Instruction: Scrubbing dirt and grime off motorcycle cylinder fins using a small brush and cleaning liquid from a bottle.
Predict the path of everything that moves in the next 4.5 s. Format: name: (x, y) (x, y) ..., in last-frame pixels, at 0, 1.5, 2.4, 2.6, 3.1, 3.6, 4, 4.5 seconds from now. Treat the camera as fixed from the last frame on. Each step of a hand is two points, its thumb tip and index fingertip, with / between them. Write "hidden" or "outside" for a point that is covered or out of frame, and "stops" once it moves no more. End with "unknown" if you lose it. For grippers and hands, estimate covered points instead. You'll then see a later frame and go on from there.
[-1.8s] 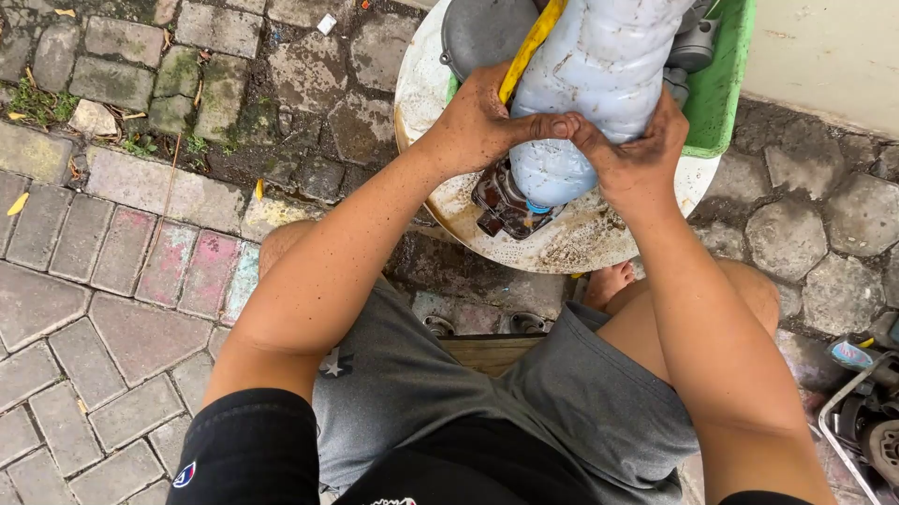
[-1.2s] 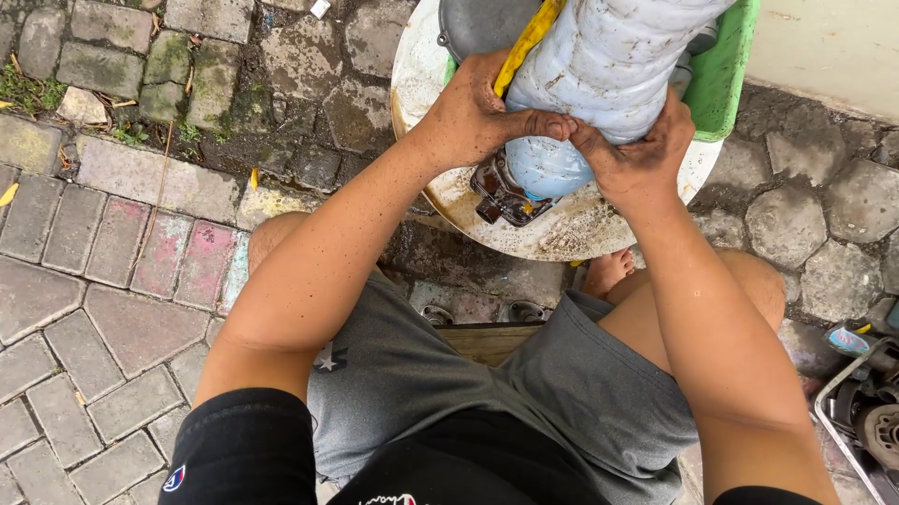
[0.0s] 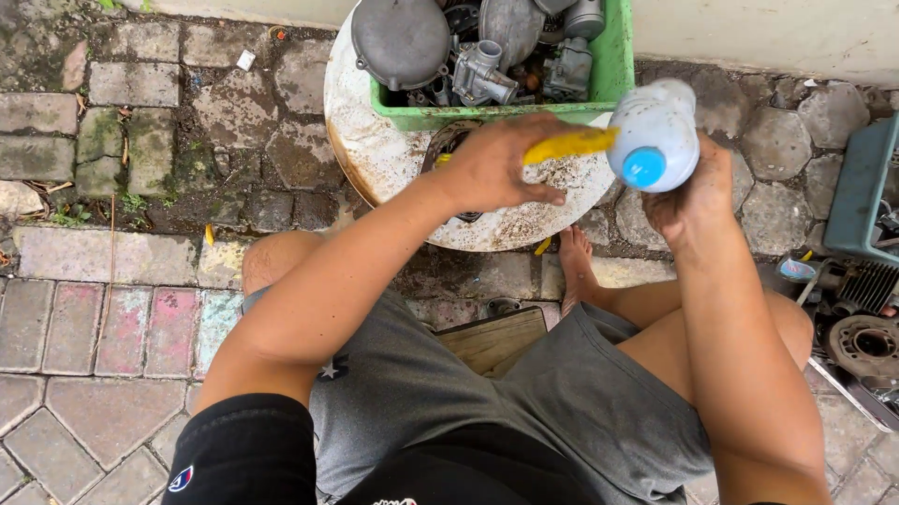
plastic bottle with blue cap: (655, 133) (640, 117) stops
yellow scrub brush: (541, 147) (526, 148) (488, 207) (506, 200) (492, 195) (471, 206) (475, 222) (504, 214)
rusty finned motorcycle cylinder: (452, 159) (452, 159) (464, 158) (468, 139) (458, 117) (443, 111) (449, 110) (459, 113)
left hand: (562, 205)/(586, 130) (504, 189)/(516, 131) (459, 163)/(471, 132) (447, 160)/(458, 146) (424, 144)/(451, 136) (414, 150)/(445, 137) (422, 156)/(447, 134) (446, 157)/(455, 137)
right hand: (682, 129)/(665, 115) (521, 188)/(539, 125) (510, 238)/(494, 217) (536, 224)/(518, 207) (513, 226)/(506, 214) (498, 239)/(475, 216) (492, 250)/(474, 221) (512, 235)/(509, 224)

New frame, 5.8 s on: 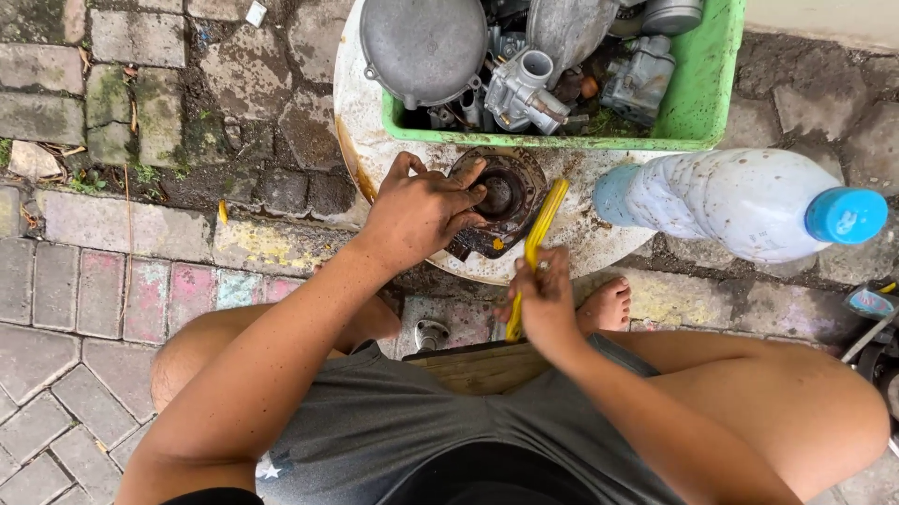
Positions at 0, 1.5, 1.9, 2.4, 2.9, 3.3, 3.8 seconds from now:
yellow scrub brush: (531, 252) (527, 261) (527, 263) (521, 273) (509, 285) (510, 283) (502, 295)
right hand: (524, 260)/(531, 252) (520, 269)/(523, 260) (516, 278)/(518, 271) (512, 283)/(512, 277) (497, 300)/(496, 299) (503, 293)/(504, 291) (492, 308)/(495, 307)

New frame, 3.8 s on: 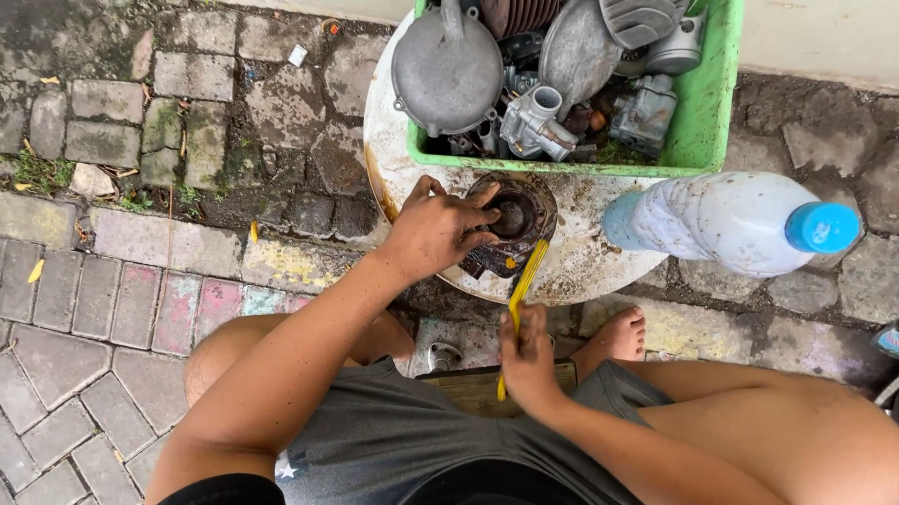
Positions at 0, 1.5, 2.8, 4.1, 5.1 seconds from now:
yellow scrub brush: (514, 307) (479, 279) (539, 311) (554, 292) (553, 286)
rusty finned motorcycle cylinder: (508, 222) (486, 229) (524, 232) (518, 248) (512, 246)
left hand: (494, 239)/(496, 225) (442, 230)/(454, 207) (537, 250)/(510, 192) (516, 275)/(513, 215) (498, 269)/(520, 208)
right hand: (504, 319)/(507, 318) (499, 308)/(485, 293) (542, 321)/(538, 309) (558, 338)/(553, 306) (551, 338)/(546, 296)

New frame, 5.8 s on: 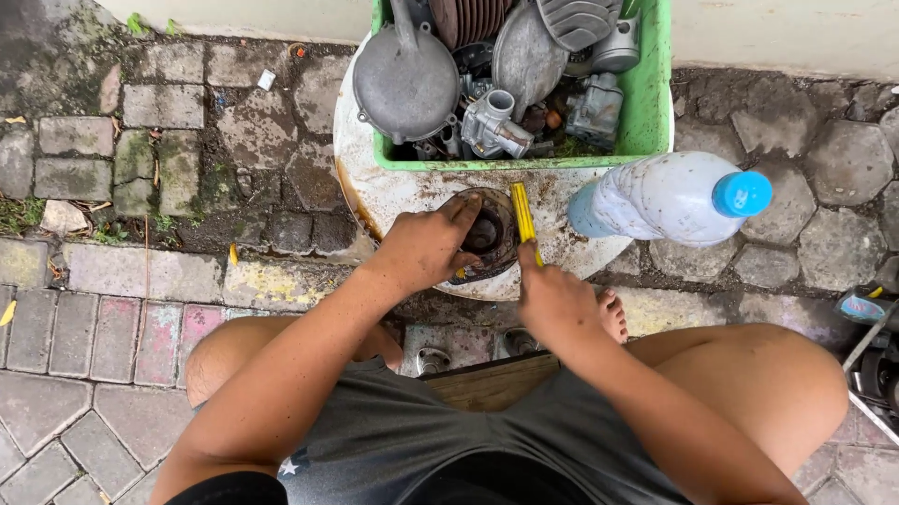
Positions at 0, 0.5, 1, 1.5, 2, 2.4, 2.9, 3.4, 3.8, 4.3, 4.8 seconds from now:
yellow scrub brush: (531, 247) (531, 260) (572, 262) (534, 266) (501, 269) (514, 268) (540, 267) (582, 282) (516, 283) (526, 245) (525, 270)
rusty finned motorcycle cylinder: (480, 234) (478, 231) (478, 233) (475, 231) (477, 231) (474, 233) (475, 234) (474, 234) (476, 232) (481, 236) (476, 257)
left hand: (474, 259)/(476, 205) (475, 261)/(474, 205) (461, 264)/(477, 198) (452, 242)/(469, 214) (452, 242)/(467, 218) (454, 244)/(467, 219) (450, 244)/(466, 220) (450, 246)/(471, 208) (460, 245)/(468, 219) (503, 258)/(478, 209) (453, 279)/(497, 239)
right hand: (535, 299)/(527, 255) (540, 316)/(527, 275) (586, 292)/(575, 254) (561, 283)/(551, 262) (515, 294)/(507, 277) (530, 293)/(522, 275) (551, 285)/(544, 261) (592, 304)/(586, 279) (520, 334)/(519, 291) (547, 293)/(534, 260) (545, 315)/(531, 276)

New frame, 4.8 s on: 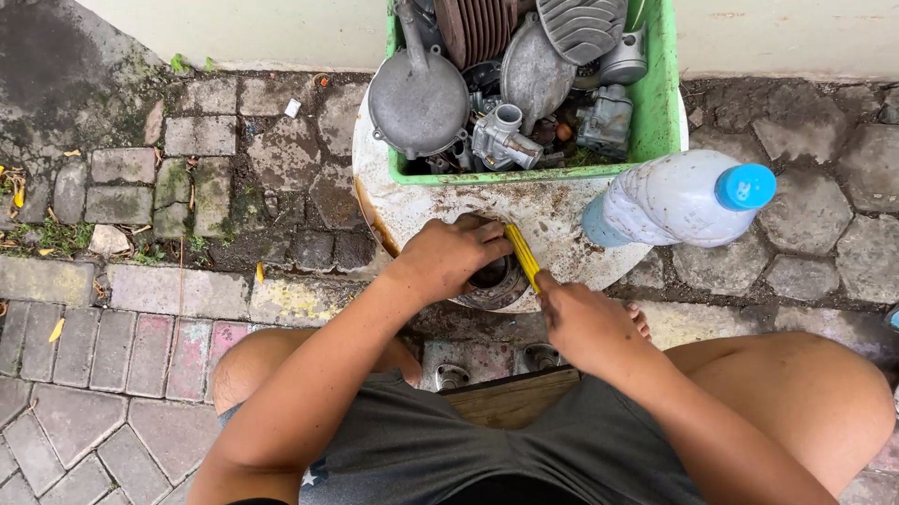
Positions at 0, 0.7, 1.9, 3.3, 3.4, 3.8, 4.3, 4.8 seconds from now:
yellow scrub brush: (535, 276) (525, 261) (505, 284) (503, 269) (503, 276) (511, 252) (527, 270) (518, 272)
rusty finned motorcycle cylinder: (486, 264) (481, 261) (450, 257) (450, 251) (451, 252) (450, 257) (462, 259) (476, 255)
left hand: (464, 286)/(506, 246) (499, 296)/(479, 242) (424, 290)/(460, 245) (433, 290)/(452, 234) (431, 290)/(452, 234) (458, 297)/(467, 246) (482, 265)/(472, 240) (497, 253)/(492, 245)
right hand: (556, 321)/(542, 283) (555, 308)/(532, 277) (518, 327)/(506, 298) (507, 307)/(504, 277) (508, 316)/(506, 287) (536, 295)/(518, 257) (536, 315)/(532, 268) (529, 322)/(523, 278)

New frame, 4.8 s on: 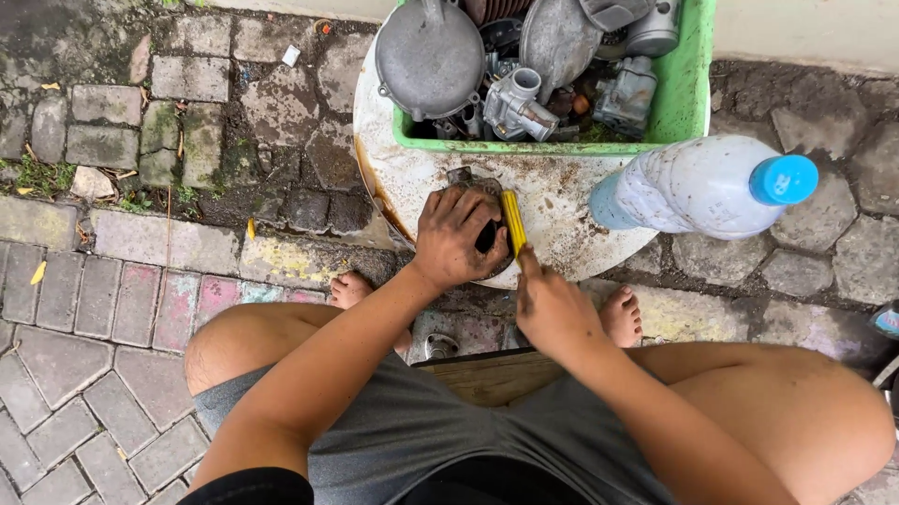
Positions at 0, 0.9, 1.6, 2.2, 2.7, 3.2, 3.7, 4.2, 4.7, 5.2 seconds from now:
yellow scrub brush: (521, 248) (527, 235) (517, 270) (516, 281) (527, 254) (536, 274) (501, 277) (508, 271) (529, 267) (537, 271)
left hand: (502, 227)/(497, 218) (487, 234)/(491, 206) (480, 225)/(488, 210) (488, 228)/(495, 211) (494, 233)/(498, 216) (463, 253)/(470, 206) (456, 254)/(463, 212) (449, 253)/(460, 217) stops
right hand: (528, 300)/(526, 255) (558, 274)/(545, 258) (529, 330)/(519, 280) (522, 331)/(517, 290) (538, 304)/(535, 259) (567, 298)/(542, 277) (520, 306)/(504, 294) (517, 287)/(515, 271) (542, 279)/(541, 263) (553, 285)/(547, 262)

